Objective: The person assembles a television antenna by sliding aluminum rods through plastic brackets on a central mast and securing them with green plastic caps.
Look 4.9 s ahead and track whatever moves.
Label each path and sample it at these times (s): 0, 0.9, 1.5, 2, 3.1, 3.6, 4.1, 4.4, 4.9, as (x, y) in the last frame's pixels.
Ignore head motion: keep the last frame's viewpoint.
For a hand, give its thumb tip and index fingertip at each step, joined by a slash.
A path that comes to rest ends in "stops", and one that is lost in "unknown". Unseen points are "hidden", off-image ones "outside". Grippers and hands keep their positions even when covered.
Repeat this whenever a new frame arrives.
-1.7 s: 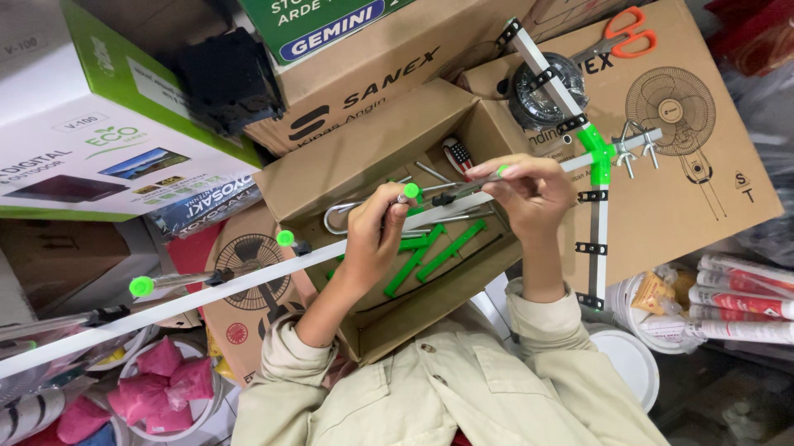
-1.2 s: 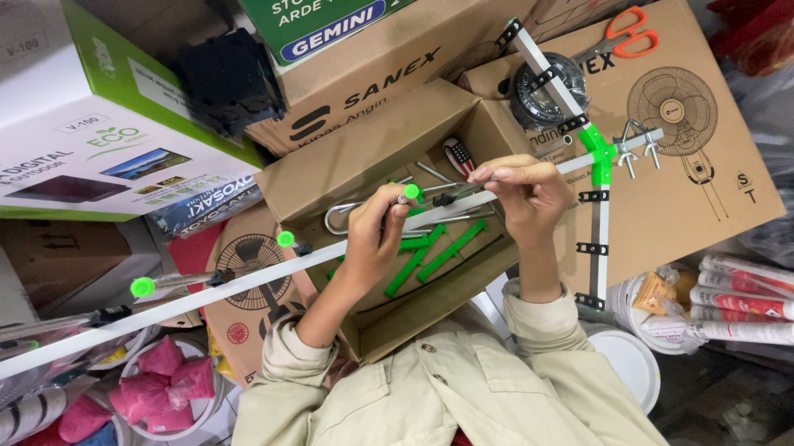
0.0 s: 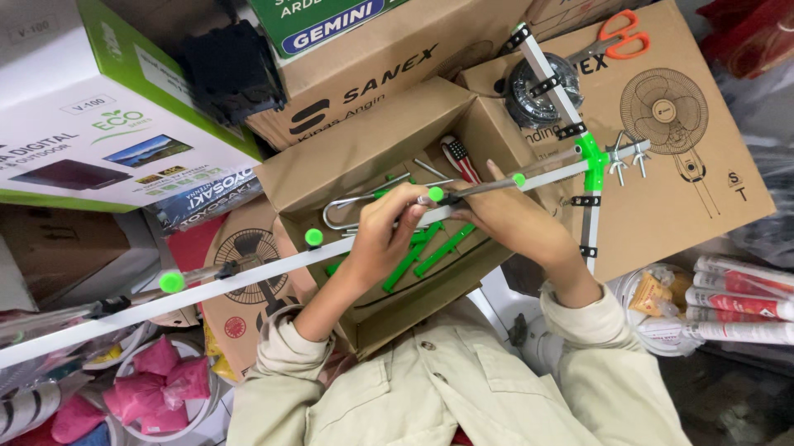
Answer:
aluminum TV antenna with rods: (354, 243) (371, 258) (391, 287) (380, 286) (372, 229) (364, 225) (346, 220) (343, 238) (344, 240)
green plastic end cap: (519, 180) (561, 292) (586, 369) (560, 356) (518, 317) hidden hidden hidden hidden
left hand: (423, 205)/(427, 197) (400, 245)/(413, 213) (447, 285)/(455, 258) (434, 300)/(438, 270) (433, 328)/(468, 296) (429, 231)/(386, 167) (413, 237)/(416, 170) (396, 242)/(404, 195) (399, 230)/(401, 207)
right hand: (458, 217)/(450, 190) (494, 241)/(494, 217) (520, 254)/(517, 230) (611, 256)/(589, 220) (627, 183)/(612, 167) (602, 186)/(600, 162) (567, 174)/(553, 150) (529, 170)/(512, 161) (506, 187)/(490, 189)

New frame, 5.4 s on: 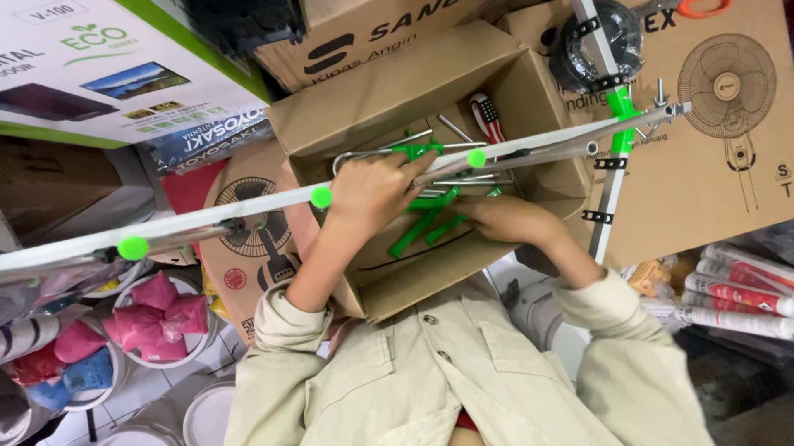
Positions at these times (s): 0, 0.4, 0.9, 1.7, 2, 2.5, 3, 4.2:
aluminum TV antenna with rods: (366, 181) (365, 182) (365, 184) (364, 181) (366, 179) (368, 183) (366, 224) (353, 213)
green block with metal dipole loop: (412, 155) (412, 155) (412, 155) (412, 155) (424, 161) (446, 191) (436, 190) (436, 190)
green plastic bar: (457, 219) (470, 215) (477, 211) (476, 219) stops
green plastic bar: (421, 225) (421, 225) (403, 257) stops
left hand: (421, 185)/(432, 154) (420, 185)/(433, 154) (423, 186)/(432, 158) (425, 188)/(436, 157) (428, 184)/(436, 153) (437, 181)/(417, 175) (418, 230)/(435, 203) (407, 215)/(417, 189)
right hand: (471, 223)/(450, 211) (471, 246)/(453, 249) (445, 238)/(408, 244) (420, 209)/(412, 201) (419, 203)/(413, 191) (434, 234)/(416, 213) (526, 247)/(509, 238) (437, 145)/(429, 141)

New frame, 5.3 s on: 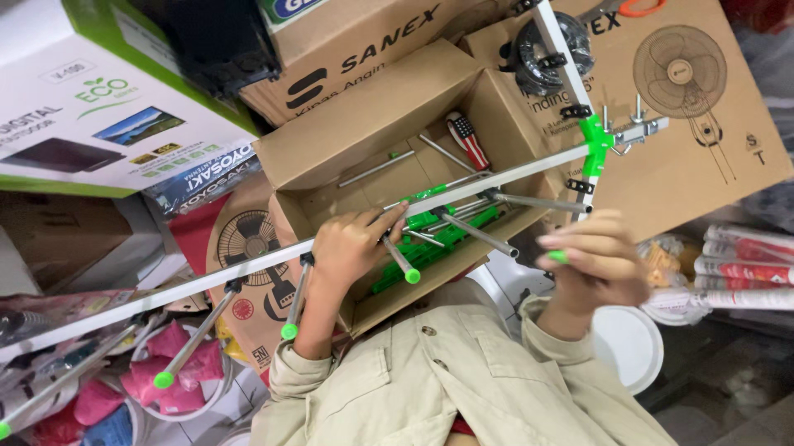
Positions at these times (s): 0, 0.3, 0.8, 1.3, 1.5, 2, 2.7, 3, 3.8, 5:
green plastic end cap: (557, 256) (521, 254) (515, 251) (514, 254) (514, 252) (515, 254) (516, 256) (509, 252) (515, 256) (517, 233)
right hand: (538, 257)/(577, 251) (512, 255)/(535, 250) (503, 255)/(527, 250) (510, 250)/(528, 249) (511, 253)/(527, 251) (491, 255)/(517, 248) (530, 260)/(495, 263) (525, 261)/(496, 266) (527, 270)/(485, 258) (489, 246)/(479, 217)

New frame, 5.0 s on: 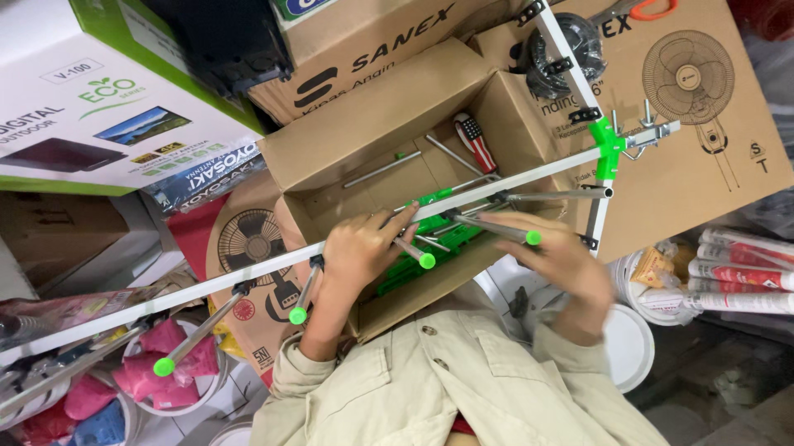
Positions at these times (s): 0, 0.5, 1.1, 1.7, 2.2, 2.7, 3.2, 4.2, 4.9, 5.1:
green plastic end cap: (532, 238) (535, 247) (538, 259) (532, 263) (498, 246) (487, 248) (476, 245) (477, 246) (482, 250) (486, 252)
green plastic end cap: (399, 155) (399, 155) hidden hidden hidden (624, 194) (594, 196) hidden (570, 202) (574, 204)
short aluminum rod: (382, 168) (382, 168) (367, 169) (396, 191) stops
left hand: (411, 228)/(415, 204) (408, 232)/(409, 201) (401, 224)/(403, 197) (400, 226)/(404, 201) (397, 223)/(395, 204) (398, 222)/(390, 210) (393, 220)/(391, 202) stops
right hand: (503, 250)/(493, 221) (518, 155)/(513, 150) (404, 158)/(391, 158) (443, 158)/(429, 153) (548, 163)/(551, 147) (612, 202)/(631, 195) (576, 201)/(593, 197) (553, 204)/(574, 196) (561, 222)/(609, 166) (508, 203)/(530, 163)

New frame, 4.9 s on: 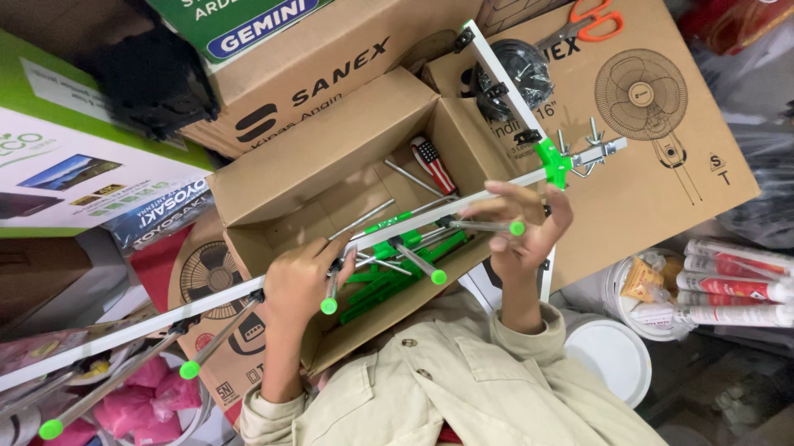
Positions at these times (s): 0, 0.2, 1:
right hand: (500, 251)/(541, 195) (459, 231)/(477, 191) (502, 229)/(504, 229)

